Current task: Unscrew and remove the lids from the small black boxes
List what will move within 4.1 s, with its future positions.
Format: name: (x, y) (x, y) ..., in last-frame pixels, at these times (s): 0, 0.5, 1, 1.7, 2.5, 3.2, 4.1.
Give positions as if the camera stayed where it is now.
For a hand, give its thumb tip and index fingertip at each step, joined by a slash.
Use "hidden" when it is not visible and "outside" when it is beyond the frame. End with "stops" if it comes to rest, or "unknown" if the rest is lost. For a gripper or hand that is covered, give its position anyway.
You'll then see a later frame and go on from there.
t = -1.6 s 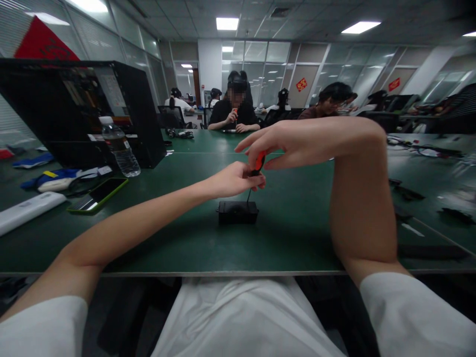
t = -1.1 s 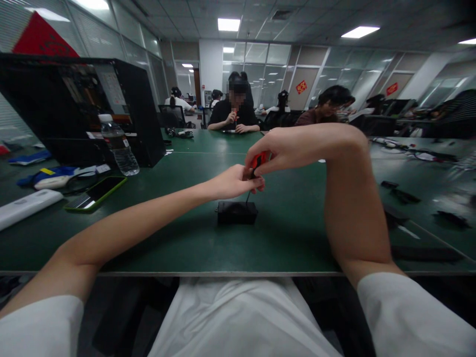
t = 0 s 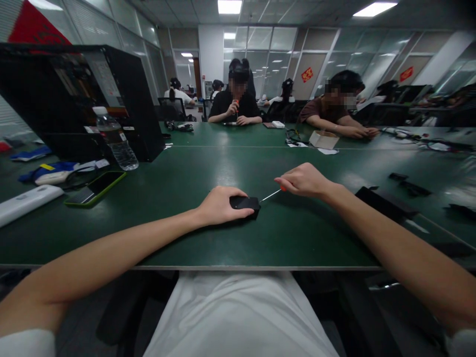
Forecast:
orange and black screwdriver: (285, 188) (284, 189) (286, 190) (276, 193) (288, 188) (280, 192) (271, 197)
right hand: (276, 180)/(286, 191) (276, 179)/(286, 190) (275, 180)/(297, 189) (266, 179)/(278, 197) (274, 171)/(288, 184) (270, 177)/(281, 192) (259, 187)/(271, 201)

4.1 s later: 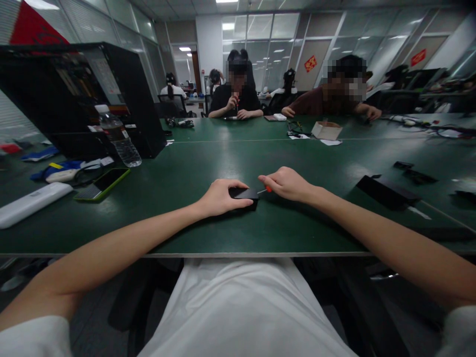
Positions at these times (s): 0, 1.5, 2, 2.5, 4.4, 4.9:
orange and black screwdriver: (271, 188) (263, 186) (263, 184) (263, 184) (256, 198) (256, 198)
small black box: (242, 199) (242, 196) (244, 197) (242, 200) (340, 166) (342, 170)
flat black box lid: (242, 193) (242, 190) (244, 191) (237, 174) (239, 186) (245, 185)
left hand: (252, 203)/(249, 192) (239, 201)/(237, 191) (241, 203)/(239, 192) (234, 176)/(234, 185) (238, 178)/(236, 185) (241, 190)/(243, 184)
right hand: (258, 179)/(270, 192) (254, 177)/(263, 189) (250, 178)/(263, 189) (256, 181)/(260, 186) (341, 165)/(354, 166) (272, 156)/(271, 165)

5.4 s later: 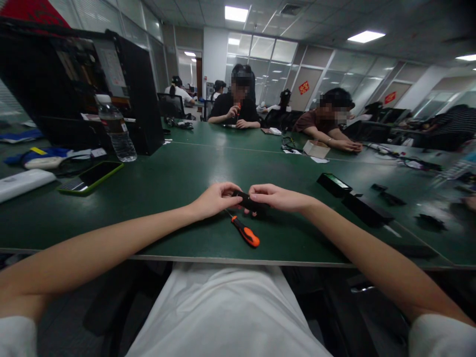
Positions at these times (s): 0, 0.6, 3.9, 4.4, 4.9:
orange and black screwdriver: (242, 229) (242, 229) (218, 224) (226, 231) (234, 214)
flat black box lid: (251, 202) (340, 176) hidden hidden hidden
small black box: (366, 210) (366, 210) (366, 210) (366, 210) (317, 205)
left hand: (246, 202)/(244, 196) (245, 213)/(248, 212) (213, 219)/(217, 220) (219, 228)/(224, 225) (217, 216)/(233, 208)
right hand: (249, 196)/(252, 202) (336, 171)/(341, 173) (335, 178)/(340, 175) unknown

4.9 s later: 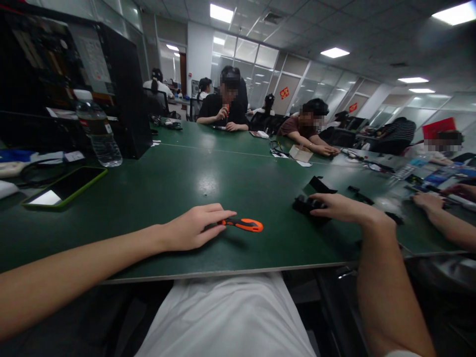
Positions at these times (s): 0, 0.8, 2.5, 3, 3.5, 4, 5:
orange and black screwdriver: (239, 223) (230, 194) (271, 176) (271, 178) (270, 180) (271, 180) (262, 180)
small black box: (312, 209) (236, 225) stops
left hand: (223, 227)/(238, 217) (223, 210)/(228, 195) (254, 356)/(293, 282) (251, 273)/(282, 236) (253, 247)/(279, 238) (272, 273)/(264, 252) (236, 218)/(239, 207)
right hand: (310, 210)/(306, 204) (234, 199)/(234, 199) (270, 179)/(264, 178) (271, 178)/(264, 178) (271, 179)/(265, 180) (272, 179)/(265, 180) (262, 183)/(258, 183)

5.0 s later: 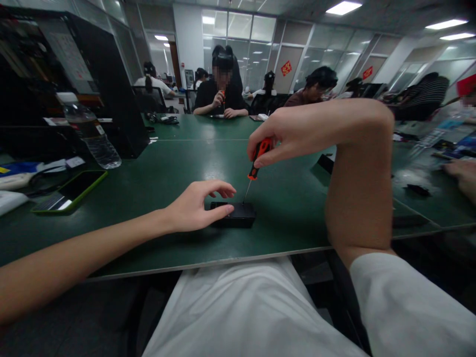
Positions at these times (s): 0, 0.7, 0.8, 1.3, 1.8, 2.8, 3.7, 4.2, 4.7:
orange and black screwdriver: (257, 164) (253, 166) (251, 167) (250, 165) (250, 164) (238, 175) stops
left hand: (233, 207)/(236, 196) (238, 217)/(239, 205) (238, 218)/(239, 205) (238, 217)/(239, 205) (232, 224)/(237, 200) (234, 223)/(237, 206) (237, 221)/(239, 208) (238, 212)/(242, 211) (236, 207)/(239, 216)
right hand: (256, 167)/(253, 168) (252, 166)/(247, 173) (253, 171)/(243, 174) (251, 173)/(238, 167) (253, 165)/(243, 168) (240, 175)/(231, 178) (233, 175)/(233, 184) (235, 182)/(225, 190) (240, 182)/(232, 186)

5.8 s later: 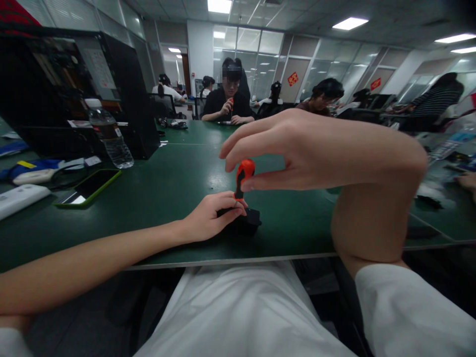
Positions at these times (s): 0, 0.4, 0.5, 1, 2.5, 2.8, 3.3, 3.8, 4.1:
orange and black screwdriver: (242, 181) (263, 176) (270, 174) (295, 167) (259, 189) (254, 193) (250, 193) stops
small black box: (242, 219) (243, 219) (244, 218) (231, 207) (230, 204) stops
left hand: (242, 210)/(245, 219) (252, 223)/(252, 207) (254, 227)/(251, 210) (236, 199)/(236, 198) (236, 201)/(235, 195) (237, 207)/(237, 198) (222, 208)/(224, 195) stops

